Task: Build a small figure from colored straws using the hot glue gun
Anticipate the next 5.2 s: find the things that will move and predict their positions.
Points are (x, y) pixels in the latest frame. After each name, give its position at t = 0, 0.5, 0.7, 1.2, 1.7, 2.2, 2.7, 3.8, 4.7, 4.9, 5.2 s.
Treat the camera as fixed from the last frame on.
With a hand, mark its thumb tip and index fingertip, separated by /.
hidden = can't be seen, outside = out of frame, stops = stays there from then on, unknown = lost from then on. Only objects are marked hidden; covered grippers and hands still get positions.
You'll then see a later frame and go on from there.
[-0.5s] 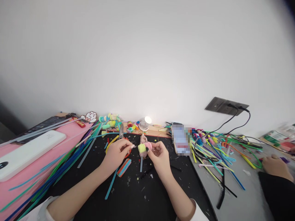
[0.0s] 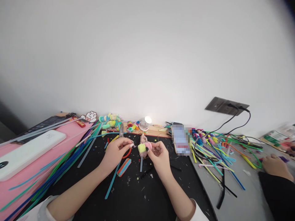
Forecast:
pink and yellow pipe-cleaner figure: (145, 147) (143, 149) (143, 149) (143, 149) (143, 149) (143, 149) (143, 149) (135, 140) (131, 138) stops
pink hot glue gun: (143, 153) (143, 153) (143, 153) (143, 153) (143, 153) (143, 153) (143, 153) (145, 148) (151, 146) stops
left hand: (132, 144)/(132, 145) (133, 145)/(133, 145) (132, 145)/(134, 145) (134, 146)/(134, 147) (133, 146)/(129, 147) (134, 145)/(131, 143) (130, 145)/(132, 147) (135, 140)/(133, 134) (131, 138)/(129, 133) stops
right hand: (147, 148)/(152, 149) (145, 151)/(150, 150) (145, 151)/(150, 150) (145, 151)/(150, 150) (145, 151)/(151, 150) (145, 151)/(150, 149) (145, 150)/(150, 149) (153, 156)/(151, 144) (147, 150)/(146, 149) (146, 152)/(146, 152) (146, 152)/(145, 153)

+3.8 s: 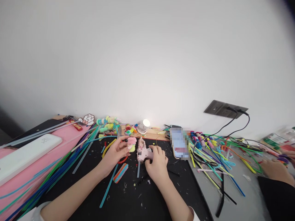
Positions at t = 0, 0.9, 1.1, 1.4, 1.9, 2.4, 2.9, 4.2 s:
pink and yellow pipe-cleaner figure: (132, 144) (128, 142) (128, 143) (128, 142) (127, 142) (127, 142) (128, 143) (122, 138)
left hand: (132, 145)/(130, 138) (128, 143)/(126, 137) (128, 143)/(126, 137) (128, 143)/(126, 137) (127, 142)/(126, 136) (127, 142)/(126, 136) (127, 143)/(126, 136) (122, 139)/(120, 133)
right hand: (151, 161)/(148, 148) (145, 155)/(144, 154) (143, 157)/(143, 157) (143, 158)/(143, 158) (143, 157)/(143, 158) (144, 156)/(142, 156) (144, 156)/(142, 158) (149, 163)/(144, 152)

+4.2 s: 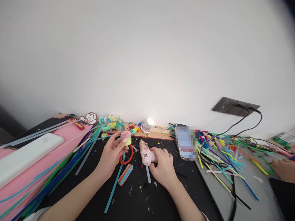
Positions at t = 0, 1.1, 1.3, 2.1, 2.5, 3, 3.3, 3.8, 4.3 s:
pink and yellow pipe-cleaner figure: (126, 138) (141, 152) (143, 156) (151, 150) (151, 151) (149, 152) (148, 152) (142, 152) (142, 151)
pink hot glue gun: (147, 154) (145, 163) stops
short light-blue pipe-cleaner piece: (106, 149) (106, 149) (106, 149) hidden hidden (133, 147) (136, 157) (142, 163) (143, 162)
left hand: (127, 139)/(123, 132) (140, 154)/(138, 142) (141, 157)/(140, 144) (109, 143)/(109, 143) (107, 144)/(106, 148) (131, 143)/(129, 142) (137, 151)/(133, 155) (143, 159)/(139, 161) (142, 158)/(141, 160)
right hand: (154, 163)/(149, 153) (147, 164)/(147, 143) (145, 165)/(144, 148) (152, 159)/(153, 146) (152, 158)/(152, 146) (151, 160)/(150, 146) (150, 160)/(149, 147) (144, 165)/(145, 146) (146, 162)/(145, 166)

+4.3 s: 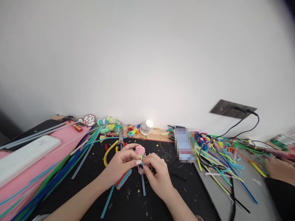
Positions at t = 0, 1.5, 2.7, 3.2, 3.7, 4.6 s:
pink and yellow pipe-cleaner figure: (140, 153) (137, 151) (139, 157) (139, 157) (139, 158) (140, 161)
short light-blue pipe-cleaner piece: (142, 165) (146, 155) (142, 159) (142, 160) (142, 161) (141, 164)
left hand: (141, 161)/(139, 163) (136, 152)/(137, 143) (139, 158)/(142, 150) (139, 159)/(143, 150) (140, 160)/(143, 149) (140, 161)/(141, 152)
right hand: (145, 165)/(143, 169) (151, 158)/(146, 160) (147, 161)/(145, 164) (147, 161)/(147, 166) (146, 162)/(147, 167) (144, 163)/(148, 164)

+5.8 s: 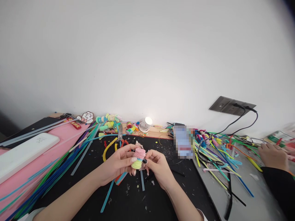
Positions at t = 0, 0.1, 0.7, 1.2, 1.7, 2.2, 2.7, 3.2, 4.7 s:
pink and yellow pipe-cleaner figure: (139, 158) (139, 159) (136, 149) (136, 146) (133, 143) (129, 140) (129, 140) (129, 140) (130, 143)
pink hot glue gun: (142, 167) (142, 167) (142, 167) (142, 167) (142, 160) (145, 152) (154, 154) stops
short light-blue pipe-cleaner piece: (140, 160) (140, 161) (137, 150) (137, 146) (134, 144) (131, 141) (130, 142) (130, 142) (131, 145)
left hand: (138, 158)/(141, 151) (138, 158)/(141, 151) (133, 149)/(137, 140) (133, 148)/(135, 137) (132, 147)/(130, 135) (128, 142)/(129, 135) (127, 142)/(129, 134) (128, 143)/(128, 135) (130, 144)/(131, 137)
right hand: (142, 158)/(146, 162) (142, 159)/(146, 162) (150, 153)/(151, 154) (155, 160)/(150, 149) (152, 166)/(146, 153) (151, 159)/(149, 148) (148, 158)/(147, 157) (148, 159)/(147, 159) (147, 158)/(147, 163)

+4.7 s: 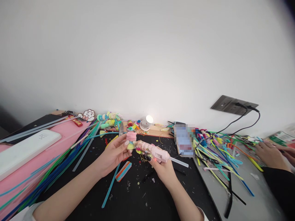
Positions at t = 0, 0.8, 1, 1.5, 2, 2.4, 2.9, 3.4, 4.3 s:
pink and yellow pipe-cleaner figure: (131, 141) (131, 140) (131, 140) (129, 137) (134, 144) (140, 152) (140, 153) (139, 151) (135, 146)
pink hot glue gun: (156, 152) (156, 150) (156, 149) (152, 146) (144, 152) (148, 155) stops
left hand: (131, 142)/(132, 134) (130, 141)/(131, 134) (130, 141)/(131, 134) (128, 139)/(128, 132) (134, 144)/(135, 137) (139, 153)/(142, 144) (140, 154)/(142, 145) (138, 151)/(141, 144) (135, 146)/(136, 139)
right hand: (147, 156)/(148, 160) (148, 155)/(146, 151) (148, 154)/(146, 149) (152, 152)/(150, 149) (151, 156)/(149, 145) (147, 158)/(147, 149) (148, 156)/(148, 149) (150, 156)/(149, 150) (145, 160)/(138, 149)

